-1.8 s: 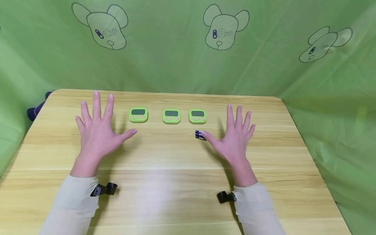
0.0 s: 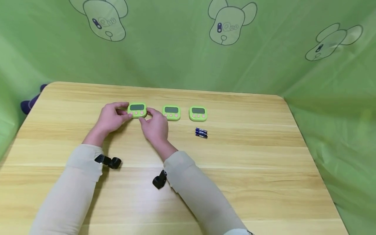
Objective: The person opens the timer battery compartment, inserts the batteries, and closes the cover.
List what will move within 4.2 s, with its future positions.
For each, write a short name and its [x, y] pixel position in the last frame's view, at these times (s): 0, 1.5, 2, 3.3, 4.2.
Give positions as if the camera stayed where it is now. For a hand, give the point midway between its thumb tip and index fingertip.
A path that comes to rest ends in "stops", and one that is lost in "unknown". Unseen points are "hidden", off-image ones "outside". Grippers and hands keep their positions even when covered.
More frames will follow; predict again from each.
green digital timer: [137, 110] [155, 125] [170, 130] [170, 136] [169, 137]
left hand: [141, 109] [156, 126] [170, 131] [175, 132] [173, 134]
right hand: [153, 113] [172, 128] [185, 133] stops

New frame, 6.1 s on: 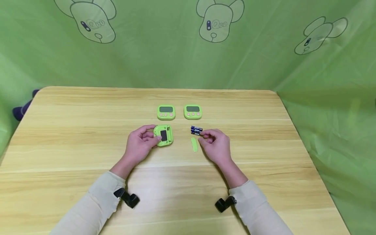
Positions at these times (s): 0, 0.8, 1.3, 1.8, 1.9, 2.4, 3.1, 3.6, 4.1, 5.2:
green battery cover: [194, 144] [194, 144] hidden hidden hidden hidden hidden hidden hidden [179, 137]
blue AAA battery: [196, 134] [196, 134] [187, 137] [173, 137] [171, 137] [168, 136] stops
right hand: [209, 136] [207, 136] [198, 134] [183, 135] [181, 135] [178, 135] [178, 135] [178, 135] [193, 138] [188, 135]

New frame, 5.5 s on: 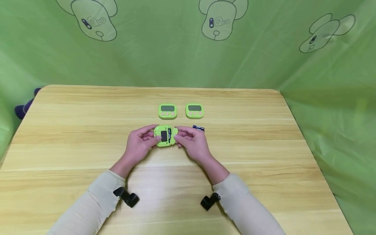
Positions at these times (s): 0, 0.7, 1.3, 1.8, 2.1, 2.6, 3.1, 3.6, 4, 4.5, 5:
green digital timer: [164, 136] [163, 136] [163, 133] [158, 128] [156, 126] [147, 119] [136, 112] stops
left hand: [169, 132] [169, 132] [167, 129] [162, 125] [159, 124] [147, 120] [138, 114] [140, 113] [137, 114] [149, 125] [168, 116]
right hand: [184, 133] [181, 133] [178, 132] [173, 131] [173, 129] [163, 123] [153, 115] [154, 114] [156, 117] [175, 125] [183, 116]

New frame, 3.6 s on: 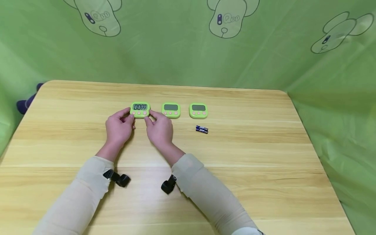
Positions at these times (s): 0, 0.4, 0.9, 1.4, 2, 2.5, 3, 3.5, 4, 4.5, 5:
green digital timer: [171, 110] [171, 110] [171, 110] [171, 110] [171, 110] [169, 116] [168, 123] [166, 125] stops
left hand: [143, 112] [140, 113] [152, 124] [171, 115] [174, 112] [172, 117] [169, 124] stops
right hand: [157, 113] [159, 116] [179, 125] [187, 116] [186, 113] [185, 118] [183, 128] [181, 131] [182, 126] stops

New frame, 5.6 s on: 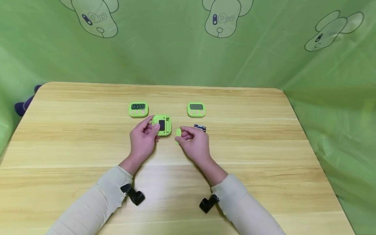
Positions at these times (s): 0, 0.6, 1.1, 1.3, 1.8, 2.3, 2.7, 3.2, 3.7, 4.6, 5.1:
blue AAA battery: [201, 129] [201, 129] [201, 129] [198, 135] [192, 133] [181, 131] [171, 127] [168, 125] stops
right hand: [187, 133] [200, 134] [208, 133] [207, 135] [201, 133] [191, 130] [182, 128] [177, 128] [178, 127] [182, 125] [187, 134]

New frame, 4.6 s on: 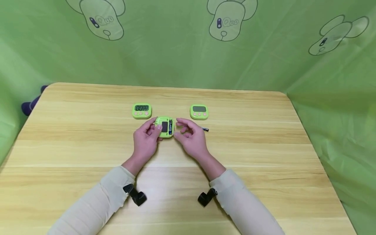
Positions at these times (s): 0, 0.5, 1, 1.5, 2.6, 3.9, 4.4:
green digital timer: [164, 127] [165, 127] [165, 128] [166, 128] [165, 129] [173, 114] [172, 112]
green battery cover: hidden [180, 137] [179, 129] [173, 129] [172, 129] hidden hidden
left hand: [170, 122] [170, 122] [171, 123] [171, 123] [170, 122] [175, 117] [175, 114]
right hand: [185, 127] [190, 136] [188, 128] [184, 127] [181, 127] [188, 117] [187, 114]

